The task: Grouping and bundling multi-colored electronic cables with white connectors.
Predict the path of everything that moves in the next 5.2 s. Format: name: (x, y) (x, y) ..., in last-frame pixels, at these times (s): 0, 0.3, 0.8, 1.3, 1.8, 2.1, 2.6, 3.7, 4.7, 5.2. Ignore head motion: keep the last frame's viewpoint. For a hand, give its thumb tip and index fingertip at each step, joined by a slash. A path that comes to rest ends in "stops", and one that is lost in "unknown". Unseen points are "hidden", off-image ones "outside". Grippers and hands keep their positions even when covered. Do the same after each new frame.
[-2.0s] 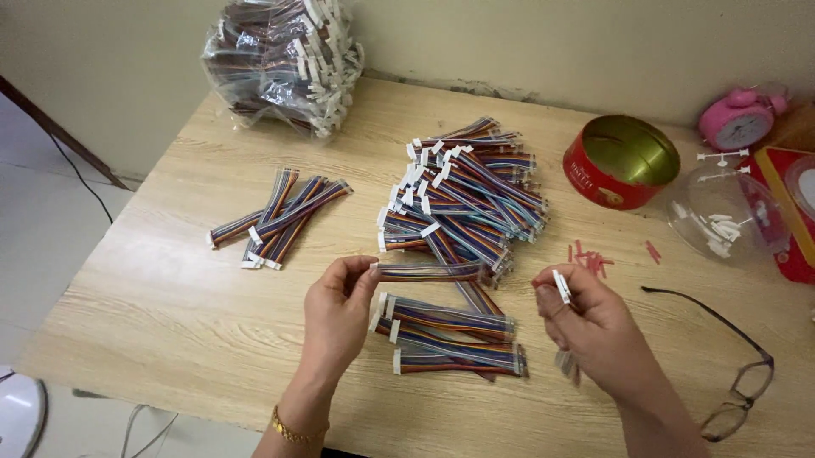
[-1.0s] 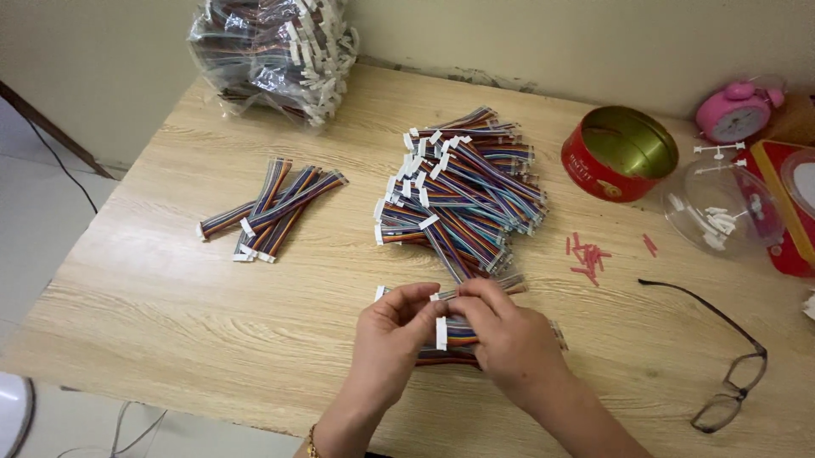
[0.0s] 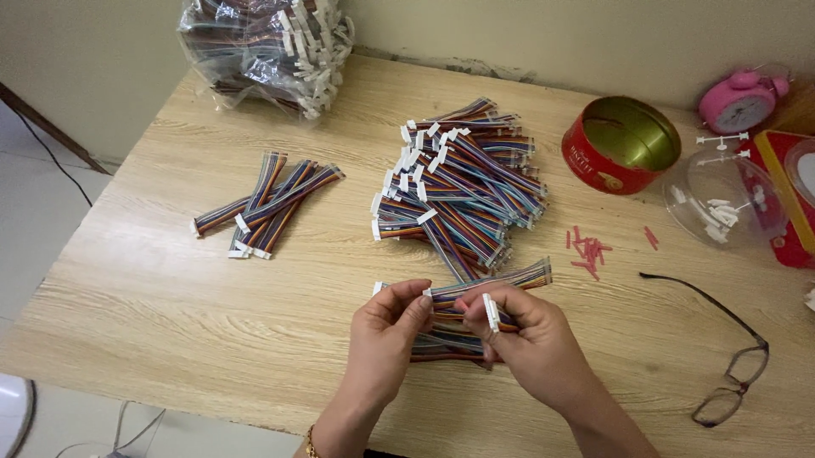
rainbow ribbon cable with white connector: (489, 285) (488, 285) (492, 290) (494, 311) (520, 312) (531, 312) (521, 317) (520, 311) (507, 306) (500, 303)
rainbow ribbon cable with white connector: (520, 329) (517, 332) (503, 328) (494, 338) (501, 343) (493, 354) (493, 353) (497, 344) (503, 328) (517, 320)
small red plastic clip: (461, 305) (455, 315) (455, 302) (441, 304) (449, 308) hidden hidden (444, 313) stops
left hand: (426, 300)/(430, 285) (425, 300)/(428, 286) (429, 302)/(424, 283) (440, 313)/(430, 288) (442, 317)/(444, 299) (443, 323)/(443, 296) (445, 325)/(429, 293) (441, 313)/(425, 288) (433, 309)/(426, 287) (428, 308)/(423, 288)
right hand: (473, 320)/(472, 319) (472, 329)/(466, 315) (466, 344)/(455, 285) (459, 347)/(447, 290) (483, 348)/(453, 299) (467, 347)/(452, 304) (466, 343)/(447, 304) (473, 350)/(449, 302) (463, 344)/(446, 299) (479, 323)/(476, 309)

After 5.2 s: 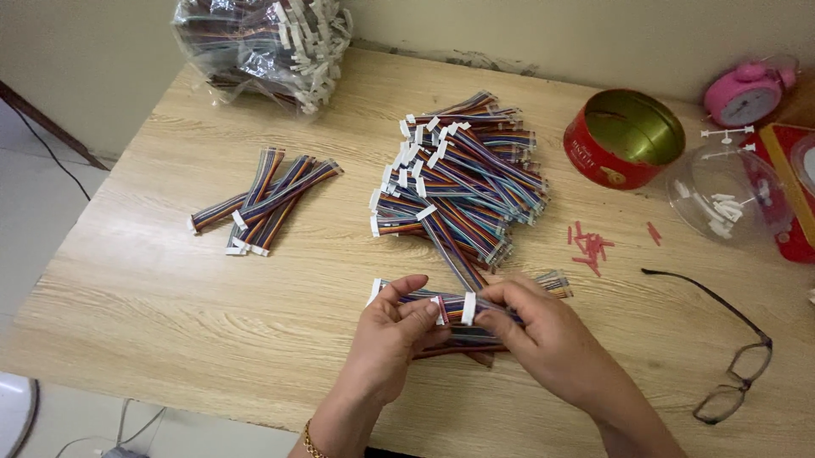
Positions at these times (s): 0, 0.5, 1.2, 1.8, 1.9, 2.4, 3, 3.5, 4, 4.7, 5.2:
rainbow ribbon cable with white connector: (502, 298) (503, 318) (507, 316) (503, 311) (500, 309) (496, 307) (488, 306) (494, 313) (495, 313) (509, 323) (421, 245)
rainbow ribbon cable with white connector: (520, 316) (529, 325) (533, 320) (513, 321) (515, 321) (516, 325) (510, 327) (516, 327) (537, 317) (534, 327) (558, 308)
left hand: (430, 303)/(425, 283) (443, 322)/(443, 297) (443, 315)/(437, 287) (441, 312)/(432, 284) (440, 311)/(431, 283) (441, 311)/(434, 284) (435, 308)/(425, 280) (434, 310)/(429, 286) (438, 310)/(433, 286) (457, 330)/(461, 304) (355, 256)/(357, 236)
right hand: (481, 318)/(478, 304) (463, 323)/(474, 309) (468, 319)/(478, 308) (458, 341)/(446, 294) (460, 338)/(448, 294) (471, 335)/(452, 298) (467, 336)/(439, 298) (461, 354)/(441, 296) (475, 322)/(484, 309) (473, 329)/(478, 321) (518, 305)/(518, 300)

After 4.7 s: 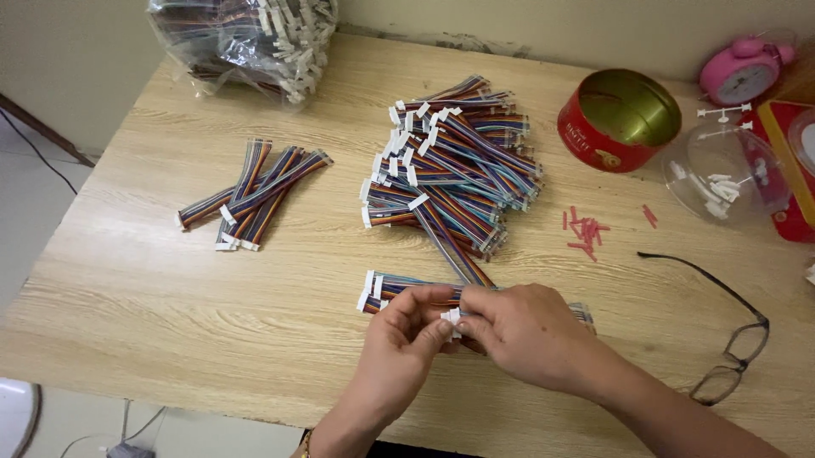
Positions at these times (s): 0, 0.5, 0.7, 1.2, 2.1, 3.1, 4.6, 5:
rainbow ribbon cable with white connector: (499, 314) (409, 238) (296, 173) (288, 185) stops
rainbow ribbon cable with white connector: (525, 318) (548, 299) (574, 298) (610, 242) (604, 225) (510, 308) (503, 323) (497, 334)
rainbow ribbon cable with white connector: (448, 247) (448, 247) (448, 247) (448, 247) (454, 256) (474, 290) (527, 291) (529, 300)
small red plastic clip: hidden hidden hidden hidden hidden (459, 290) (446, 297) (443, 299)
left hand: (447, 323)/(451, 297) (341, 252)/(343, 231) (235, 188)/(236, 173) (368, 202)/(358, 185) (431, 218)/(421, 195) (424, 295)/(428, 283) (438, 303)/(443, 286) (442, 309)/(433, 276)
right hand: (463, 322)/(468, 314) (508, 297)/(508, 292) (537, 294)/(541, 302) (572, 234)/(588, 234) (566, 215)/(573, 215) (460, 311)/(458, 275) (462, 341)/(451, 291) (475, 338)/(449, 295)

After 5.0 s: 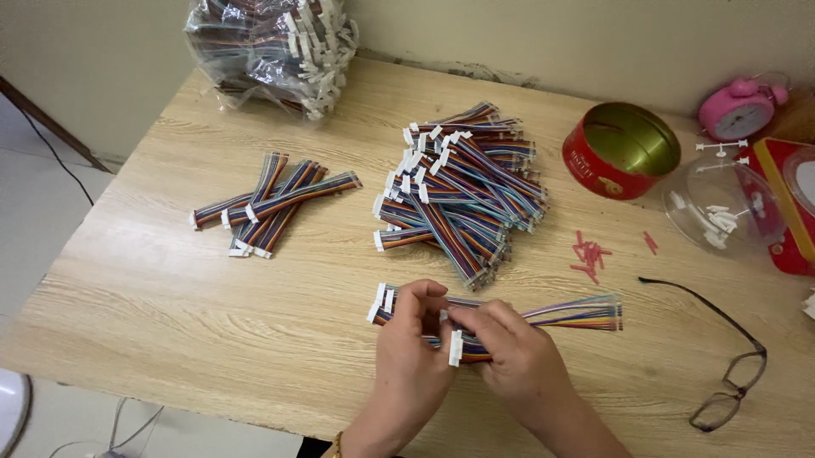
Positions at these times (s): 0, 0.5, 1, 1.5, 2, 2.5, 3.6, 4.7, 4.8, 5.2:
rainbow ribbon cable with white connector: (503, 347) (503, 346) (503, 342) (533, 329) (535, 318) (542, 310) (623, 270) (629, 297) (616, 318) (563, 376)
rainbow ribbon cable with white connector: (535, 316) (525, 309) (521, 314) (517, 291) (509, 291) (497, 289) (302, 186) stops
rainbow ribbon cable with white connector: (458, 351) (458, 351) (458, 351) (458, 351) (458, 351) (458, 351) (458, 351) (469, 340) (468, 340) (466, 334)
small red plastic clip: hidden hidden hidden hidden hidden hidden hidden hidden (580, 254) (512, 330)
left hand: (449, 322)/(442, 289) (448, 318)/(436, 294) (445, 316)/(432, 289) (435, 306)/(421, 281) (445, 321)/(442, 297) (422, 293)/(425, 277) (415, 207)/(407, 186) (412, 350)/(412, 320) (411, 365)/(414, 332) (414, 359)/(412, 331)
right hand: (481, 351)/(457, 308) (464, 359)/(447, 310) (462, 358)/(446, 307) (476, 330)/(480, 317) (465, 328)/(478, 321) (482, 314)/(487, 321) (592, 267)/(602, 256) (602, 261)/(600, 264) (591, 283)/(582, 266) (537, 334)/(522, 332)

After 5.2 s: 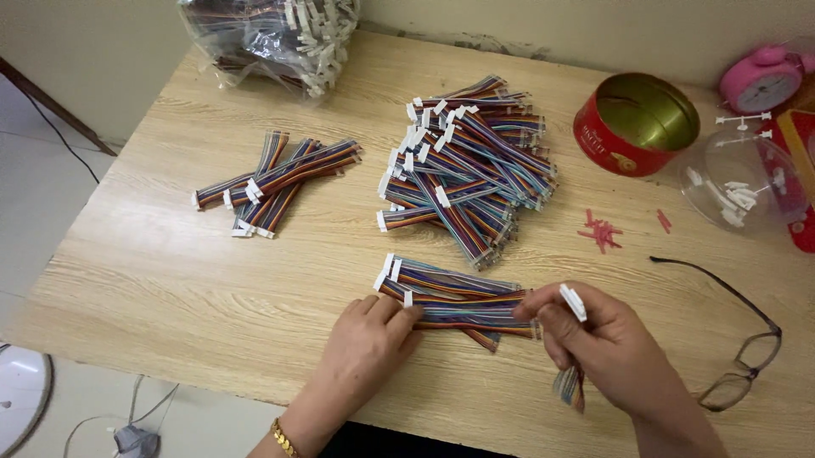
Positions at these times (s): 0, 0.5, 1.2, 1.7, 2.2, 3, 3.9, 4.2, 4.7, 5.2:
rainbow ribbon cable with white connector: (570, 356) (549, 355) (513, 327) (505, 333) (514, 327) (502, 342) (507, 337) (505, 339) (518, 330) (508, 332)
rainbow ribbon cable with white connector: (472, 313) (473, 318) (505, 293) (508, 304) (513, 297) (532, 305) (521, 303) stops
small red plastic clip: (520, 309) (517, 303) (462, 298) (447, 305) (454, 299) hidden hidden hidden (457, 308) hidden
left hand: (419, 337)/(418, 309) (410, 323)/(411, 299) (425, 288)/(437, 296) (444, 309)/(454, 305) (450, 303)/(458, 300) (451, 314)/(451, 294) (447, 309)/(427, 274) (450, 304)/(429, 276) stops
right hand: (545, 314)/(529, 311) (519, 320)/(517, 289) (466, 342)/(465, 279) (464, 346)/(446, 296) (459, 341)/(452, 293) (471, 342)/(459, 297) (463, 341)/(452, 292) (480, 340)/(453, 292) (465, 343)/(461, 290) (467, 348)/(454, 294)

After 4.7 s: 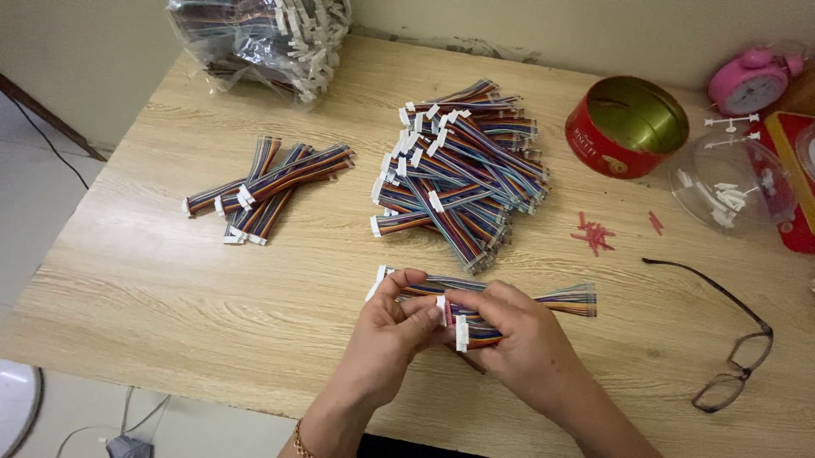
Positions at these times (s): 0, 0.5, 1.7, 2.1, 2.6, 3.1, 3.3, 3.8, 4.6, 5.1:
rainbow ribbon cable with white connector: (509, 333) (500, 335) (533, 315) (534, 317) (526, 325) (521, 321) (523, 324) (514, 305) (508, 326) (513, 318)
rainbow ribbon cable with white connector: (517, 305) (515, 305) (502, 300) (493, 298) (485, 307) (489, 319) (490, 322) (489, 317) (489, 305) (504, 305)
small red plastic clip: (448, 312) hidden (441, 310) (444, 315) (447, 328) (449, 329) (452, 335) (446, 314) stops
left hand: (434, 306)/(424, 279) (436, 311)/(426, 281) (441, 315)/(428, 293) (441, 323)/(443, 300) (445, 335)/(452, 319) (443, 327)/(451, 312) (448, 335)/(456, 320) (436, 311)/(445, 301) (436, 318)/(450, 311) (435, 316)/(446, 305)
right hand: (457, 347)/(452, 294) (459, 352)/(445, 298) (458, 324)/(484, 327) (461, 322)/(483, 328) (460, 338)/(476, 340) (459, 332)/(469, 339) (464, 338)/(479, 345) (459, 324)/(467, 309) (474, 345)/(441, 305) (460, 354)/(454, 283)

